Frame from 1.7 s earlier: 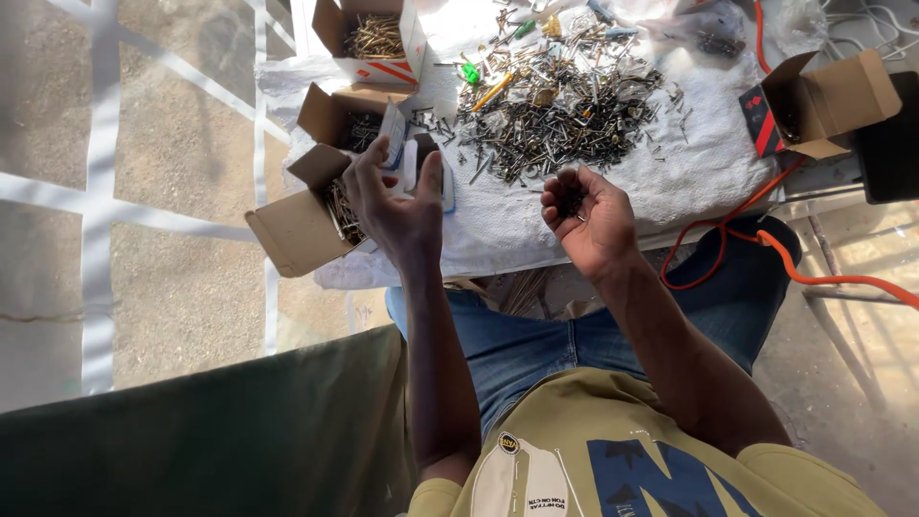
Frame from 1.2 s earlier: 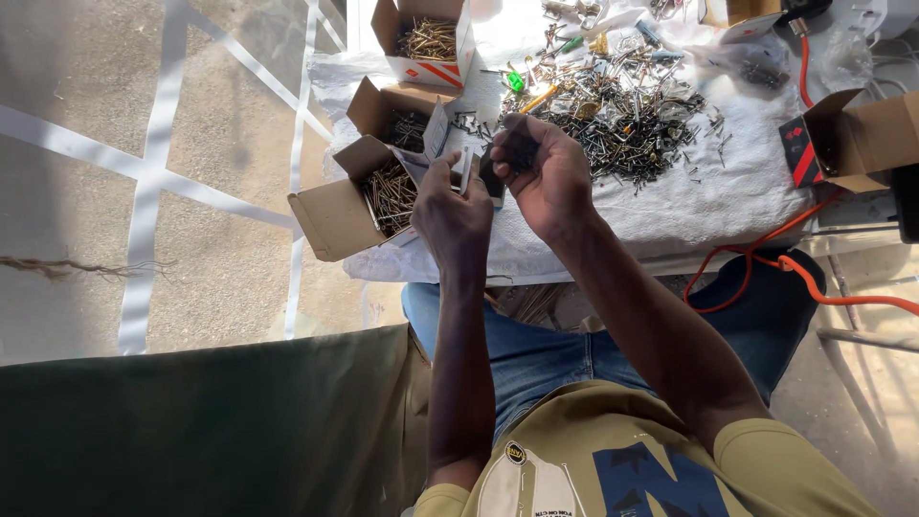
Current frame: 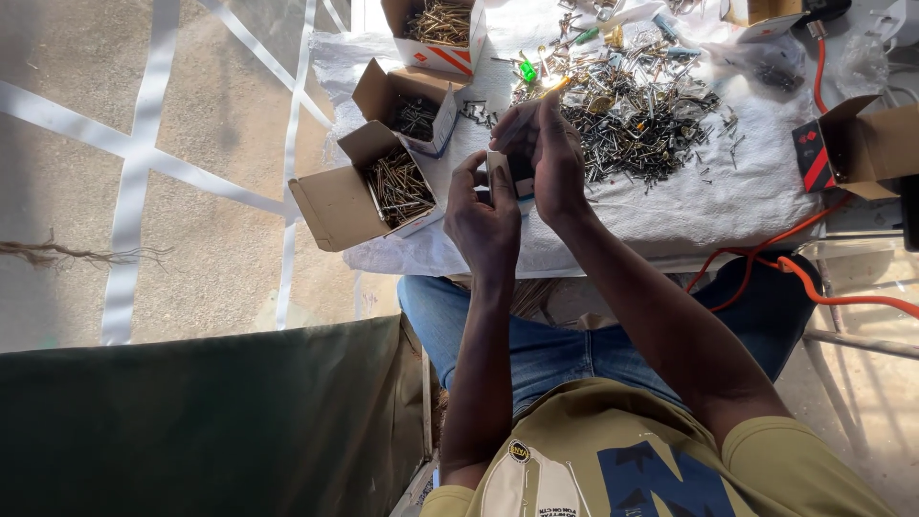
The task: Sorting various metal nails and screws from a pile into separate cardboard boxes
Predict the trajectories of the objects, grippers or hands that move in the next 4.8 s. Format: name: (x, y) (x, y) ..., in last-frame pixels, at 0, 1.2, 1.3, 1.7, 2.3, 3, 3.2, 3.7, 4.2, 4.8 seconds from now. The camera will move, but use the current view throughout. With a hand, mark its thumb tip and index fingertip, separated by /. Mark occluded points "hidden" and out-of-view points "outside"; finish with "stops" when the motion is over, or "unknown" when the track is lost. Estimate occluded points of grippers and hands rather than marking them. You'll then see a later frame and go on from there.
small blue and white cardboard box: (513, 172) (504, 178) (505, 179) (504, 181) (476, 151) (478, 160) stops
left hand: (498, 167)/(484, 153) (507, 182)/(476, 160) (507, 182)/(478, 161) (498, 177)/(481, 168) (464, 168)/(441, 147) (551, 207)/(554, 202) (552, 210)/(556, 209) (551, 215)/(557, 214) (596, 181)/(578, 161) (637, 145)/(637, 138)
right hand: (556, 98)/(499, 130) (550, 138)/(484, 132) (548, 148)/(484, 136) (555, 174)/(498, 122) (565, 199)/(561, 202) (544, 180)/(544, 170) (576, 148)/(575, 145) (601, 197)/(602, 190) (656, 171)/(664, 172) (661, 168)/(669, 170)

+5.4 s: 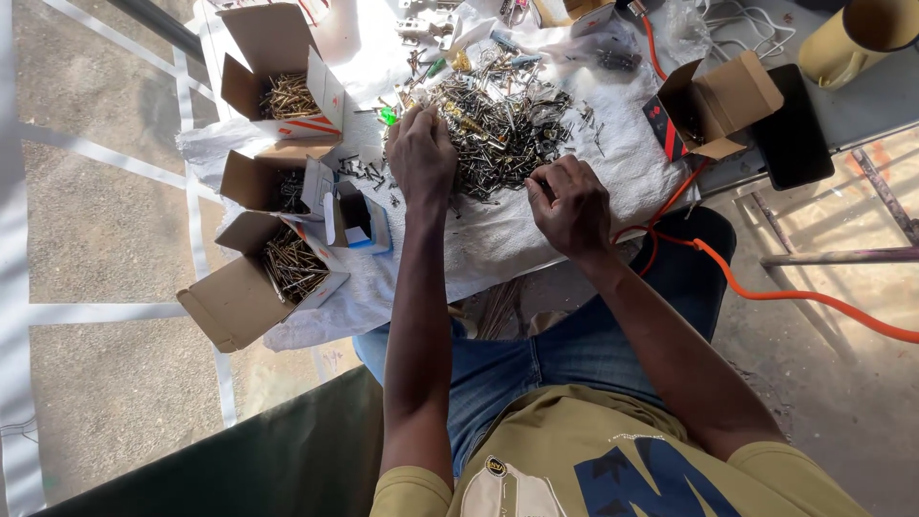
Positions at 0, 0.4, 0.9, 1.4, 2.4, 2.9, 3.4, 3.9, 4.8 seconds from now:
left hand: (446, 121)/(439, 109) (465, 136)/(459, 125) (435, 154)/(435, 142) (465, 213)/(467, 208) (456, 212)/(455, 206) (461, 200)/(468, 194) (478, 198)/(481, 186) (454, 203)/(463, 199) (457, 210)/(458, 198)
right hand: (530, 181)/(536, 182) (530, 180)/(535, 181) (525, 179)/(532, 182) (521, 173)/(526, 170) (458, 225)/(462, 202) (520, 189)/(521, 182) (486, 199)/(490, 198) (535, 141)/(533, 136) (538, 130)/(533, 124)

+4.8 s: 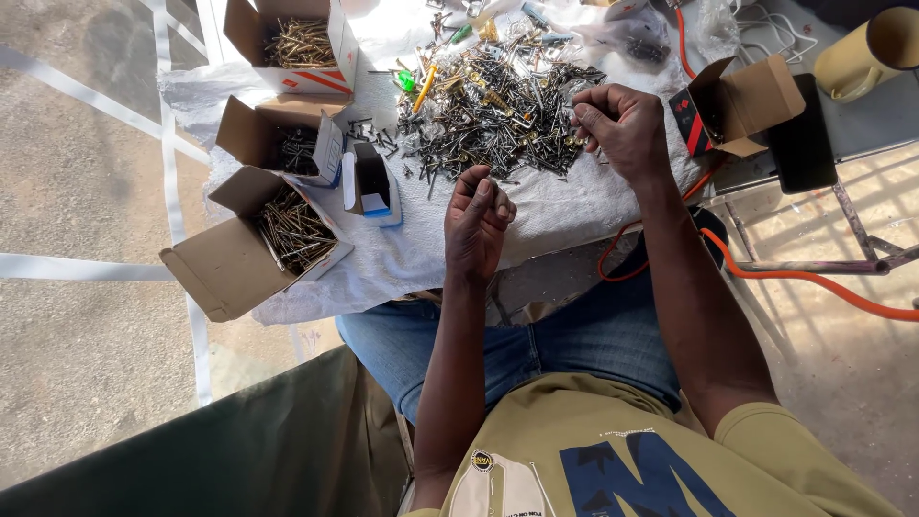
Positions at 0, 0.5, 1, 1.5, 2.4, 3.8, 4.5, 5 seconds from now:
left hand: (487, 185)/(487, 172) (463, 177)/(484, 167) (440, 178)/(480, 150) (438, 179)/(472, 147) (475, 190)/(484, 193) (480, 193)/(484, 220) (512, 190)/(509, 177) (487, 191)/(483, 191)
right hand: (577, 108)/(572, 101) (543, 136)/(543, 124) (511, 152)/(512, 127) (460, 189)/(463, 180) (296, 141)/(305, 139) (474, 125)/(474, 120) (513, 192)/(510, 184) (488, 129)/(484, 123)

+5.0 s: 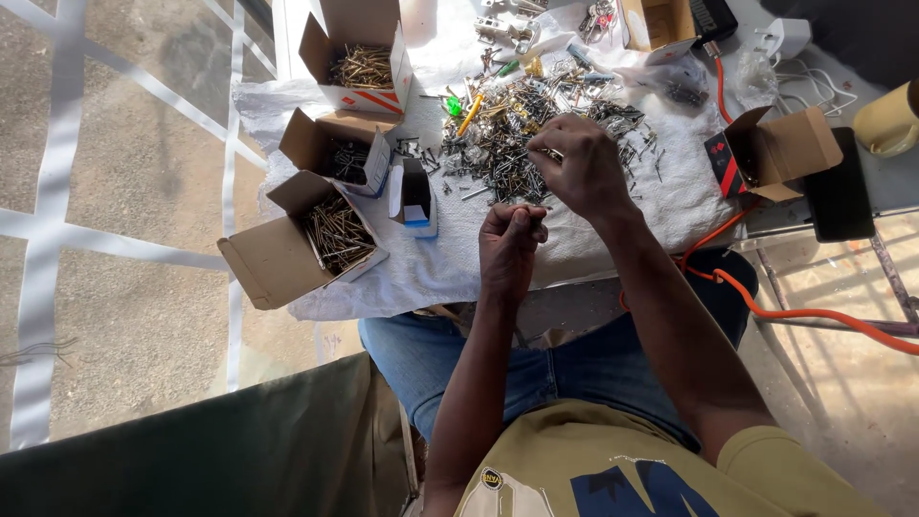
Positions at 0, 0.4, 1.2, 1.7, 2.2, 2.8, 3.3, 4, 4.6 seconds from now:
left hand: (524, 211)/(520, 211) (530, 216)/(527, 213) (534, 208)/(534, 199) (543, 205)/(538, 198) (544, 207)/(539, 200) (480, 200)/(504, 200) (476, 200)/(500, 206) (484, 197)/(503, 205) (495, 197)/(509, 199)
right hand: (531, 154)/(528, 148) (506, 158)/(504, 153) (557, 168)/(557, 166) (551, 202)/(549, 203) (539, 212)/(541, 217) (508, 185)/(515, 204) (503, 163)/(504, 156) (501, 161)/(502, 158) (510, 135)/(513, 140)

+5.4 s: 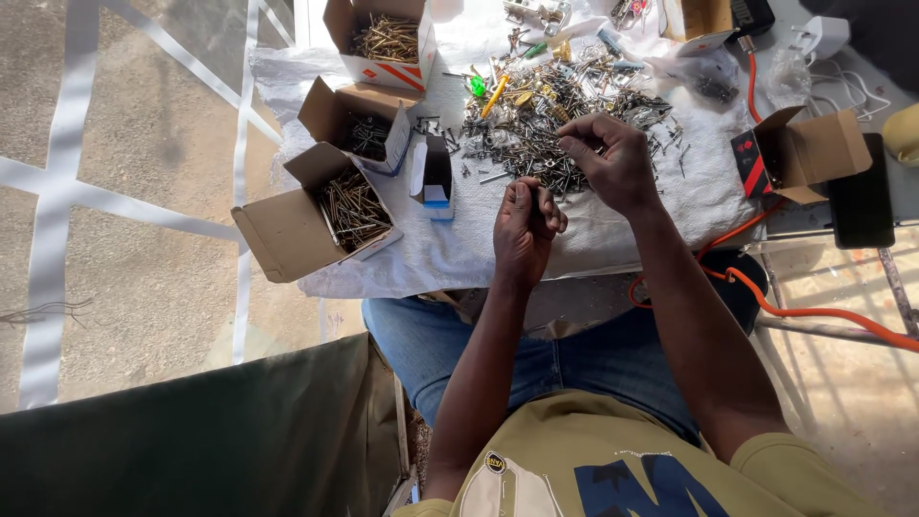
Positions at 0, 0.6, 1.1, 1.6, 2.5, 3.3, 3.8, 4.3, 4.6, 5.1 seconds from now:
small bunch of dark nails: (536, 211) (533, 214) (530, 214) (531, 214) hidden (538, 213) (535, 217) (532, 222) (530, 225) (530, 230)
left hand: (522, 185)/(536, 180) (520, 187)/(534, 190) (515, 185)/(533, 190) (513, 185)/(534, 191) (529, 183)/(542, 176) (528, 188)/(535, 187) (531, 184)/(541, 183) (526, 181)/(542, 191) (508, 182)/(531, 209) (510, 182)/(531, 215)
right hand: (562, 138)/(564, 134) (595, 166)/(594, 161) (550, 149)/(552, 134) (579, 143)/(579, 141) (563, 178)/(561, 173) (574, 155)/(574, 151) (588, 154)/(592, 145) (593, 174)/(595, 171) (572, 174)/(569, 147) (576, 147)/(563, 131)

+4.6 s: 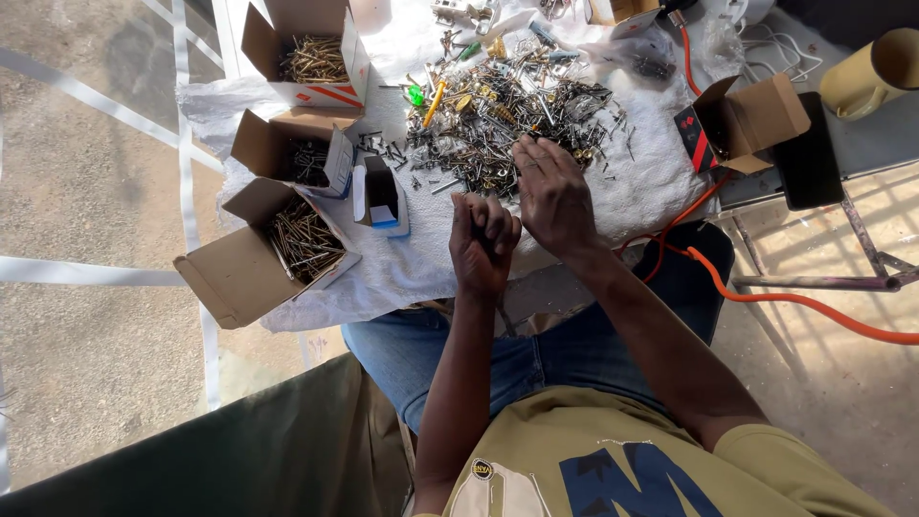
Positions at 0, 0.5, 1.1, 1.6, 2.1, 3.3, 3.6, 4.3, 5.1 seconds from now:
right hand: (520, 175)/(512, 149) (518, 149)/(502, 134) (522, 152)/(518, 136) (550, 115)/(546, 92) (571, 146)/(568, 132) (578, 123)/(572, 122) (603, 119)/(606, 107) (613, 135)/(611, 127) (609, 140)/(609, 123)

